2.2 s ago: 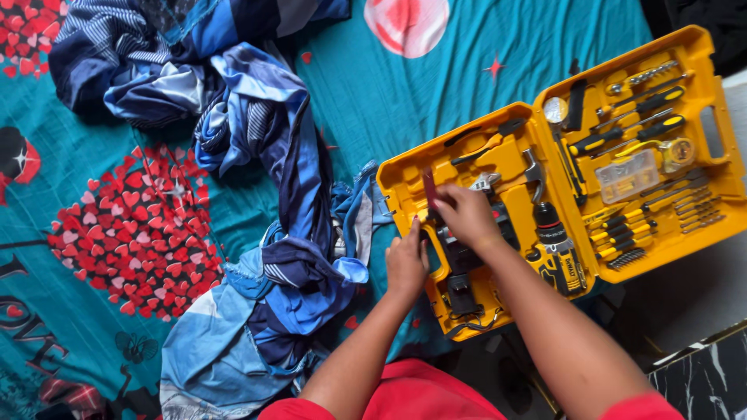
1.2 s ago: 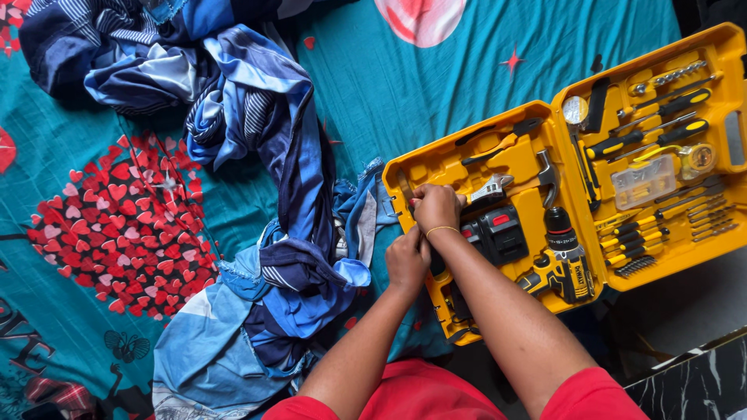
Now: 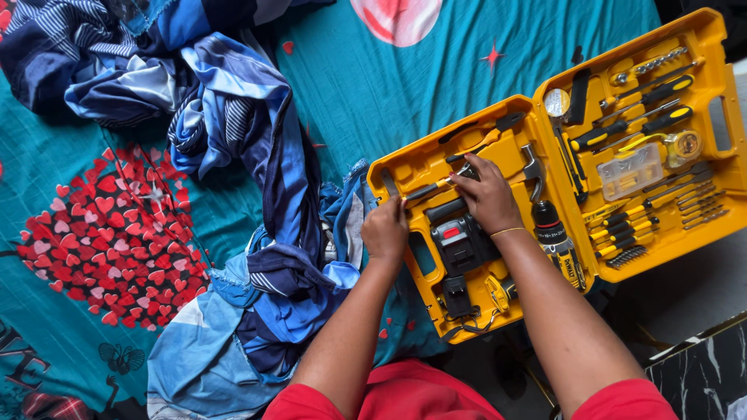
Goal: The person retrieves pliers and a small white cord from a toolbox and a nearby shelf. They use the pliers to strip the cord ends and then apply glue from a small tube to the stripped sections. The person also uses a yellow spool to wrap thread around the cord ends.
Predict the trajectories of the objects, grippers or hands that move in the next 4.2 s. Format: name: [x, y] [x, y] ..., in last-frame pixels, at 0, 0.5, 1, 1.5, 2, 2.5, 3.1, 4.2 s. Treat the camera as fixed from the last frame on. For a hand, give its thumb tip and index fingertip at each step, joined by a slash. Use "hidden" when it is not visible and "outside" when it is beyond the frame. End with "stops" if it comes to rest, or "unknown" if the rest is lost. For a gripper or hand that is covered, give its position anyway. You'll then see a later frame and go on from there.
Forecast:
left hand: [404, 200]/[400, 197] [407, 212]/[403, 194] [341, 238]/[342, 227] [507, 323]/[511, 315] [603, 411]/[600, 406] outside outside/[661, 397] outside
right hand: [460, 190]/[451, 176] [448, 202]/[446, 178] [479, 248]/[481, 226] [530, 355]/[524, 342] outside outside outside outside

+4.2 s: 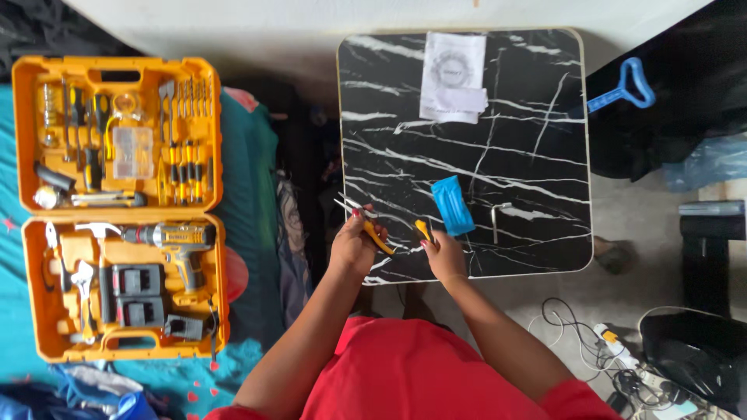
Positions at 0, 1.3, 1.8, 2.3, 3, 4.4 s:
needle-nose metal pliers: [356, 212] [370, 208] [386, 208] [391, 197] [412, 212] [397, 222]
yellow plier handle grip: [377, 237] [438, 256] [428, 253] [412, 228] [420, 258] [421, 260]
yellow plier handle grip: [425, 231] [448, 240] [441, 239] [422, 213] hidden [433, 244]
left hand: [357, 212]/[370, 209] [374, 213]/[383, 216] [392, 214]/[387, 215] [392, 230]/[381, 227] [398, 244]/[414, 242] [346, 263]/[370, 265]
right hand: [422, 242]/[431, 238] [447, 265]/[446, 253] [429, 268]/[439, 258] [413, 231]/[419, 221] [435, 224]/[432, 243] [406, 223]/[403, 237]

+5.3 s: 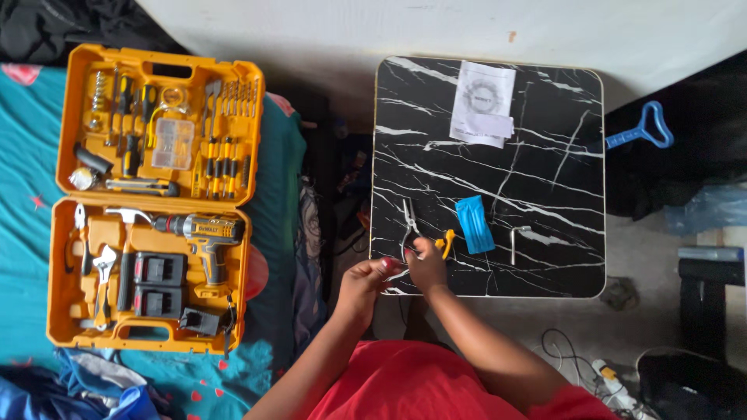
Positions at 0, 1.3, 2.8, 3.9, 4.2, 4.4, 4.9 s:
white cabinet door: hidden outside [718, 311] [643, 298] [631, 301] [618, 300] [632, 294]
left hand: [388, 259]/[398, 261] [638, 272]/[680, 300] [693, 324]/[685, 327] [593, 315]/[596, 314] [576, 317]/[578, 317] [574, 320]/[573, 319] [588, 305]/[583, 305]
right hand: [406, 250]/[415, 241] [726, 329]/[685, 310] [716, 387]/[690, 383] [593, 348]/[594, 343] [619, 314]/[617, 317] [668, 271]/[681, 273] [684, 263]/[686, 264]

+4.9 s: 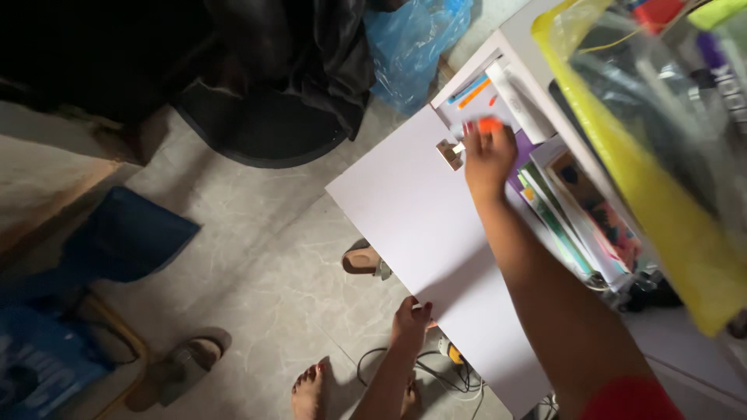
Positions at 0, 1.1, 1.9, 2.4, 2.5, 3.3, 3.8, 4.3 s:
small white glue bottle: [473, 127] outside hidden hidden hidden hidden hidden hidden
white cabinet door: [455, 251] [463, 319] stops
left hand: [429, 304]/[428, 300] [634, 308]/[617, 295] unknown
right hand: [472, 130]/[477, 130] outside unknown

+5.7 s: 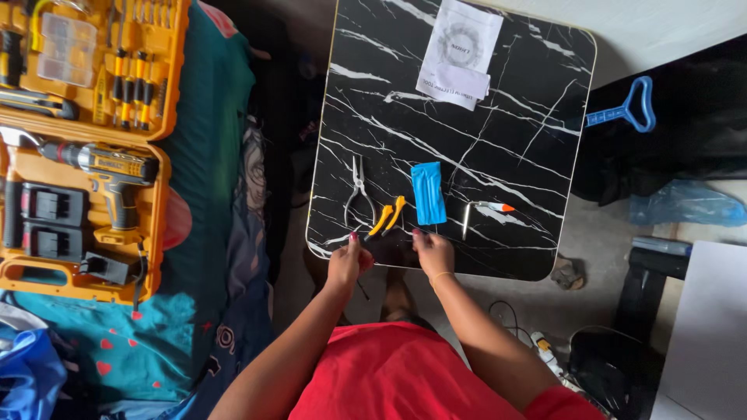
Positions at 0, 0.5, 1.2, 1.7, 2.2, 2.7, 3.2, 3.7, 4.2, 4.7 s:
small white glue bottle: [489, 207] [489, 207] [430, 245] [417, 284] [425, 282] [426, 291] [418, 279] [414, 262] [471, 244] [470, 257]
orange glue cap: [508, 209] [508, 209] [418, 241] [412, 255] [404, 273] hidden hidden hidden [389, 258] [387, 242]
left hand: [354, 235]/[368, 258] [375, 243]/[373, 248] [410, 261]/[410, 232] [403, 290]/[390, 288] [410, 275]/[398, 271] [417, 300]/[396, 291] [404, 278]/[389, 276] [406, 262]/[406, 263] [396, 251]/[388, 242] [393, 249]/[385, 220]
right hand: [414, 234]/[419, 249] [454, 220]/[467, 224] [425, 248]/[418, 245] [415, 290]/[410, 279] [436, 282]/[426, 273] [420, 298]/[417, 286] [421, 281]/[415, 273] [412, 268]/[414, 267] [454, 251]/[458, 233] [466, 268]/[460, 245]

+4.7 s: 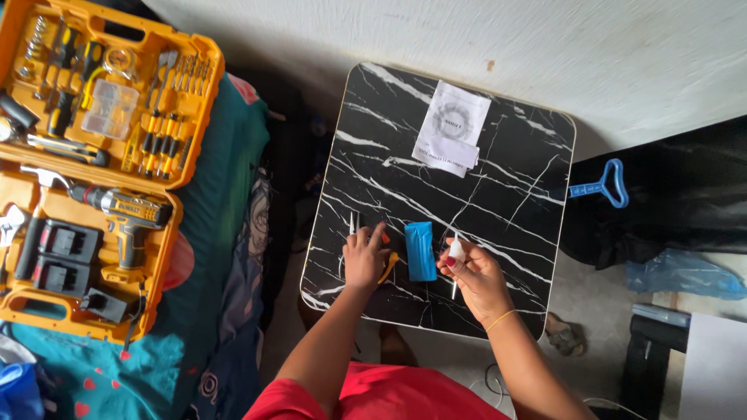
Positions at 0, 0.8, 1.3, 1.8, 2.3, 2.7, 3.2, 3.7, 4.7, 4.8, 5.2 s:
yellow plier handle grip: [386, 270] [383, 266] [393, 267] [408, 300] [398, 337] [380, 349] [374, 341] [379, 335] [378, 340] stops
small white glue bottle: [456, 250] [450, 252] [469, 257] [502, 276] [481, 299] [467, 307] [455, 305] [456, 302] [448, 301] [447, 300] [449, 295]
left hand: [389, 252]/[383, 225] [381, 274]/[376, 262] [403, 268]/[400, 254] [411, 287]/[416, 263] [417, 308]/[416, 277] [410, 317]/[408, 284] [409, 316]/[406, 279] [410, 316]/[404, 281] [408, 321]/[406, 286] [404, 317]/[403, 284] [401, 316]/[401, 289]
right hand: [453, 259]/[448, 242] [444, 263]/[440, 245] [461, 267]/[467, 239] [517, 283]/[506, 266] [469, 314]/[477, 285] [454, 330]/[466, 297] [435, 325]/[452, 290] [440, 324]/[454, 286] [431, 325]/[446, 287] [430, 322]/[447, 287] [436, 313]/[449, 282]

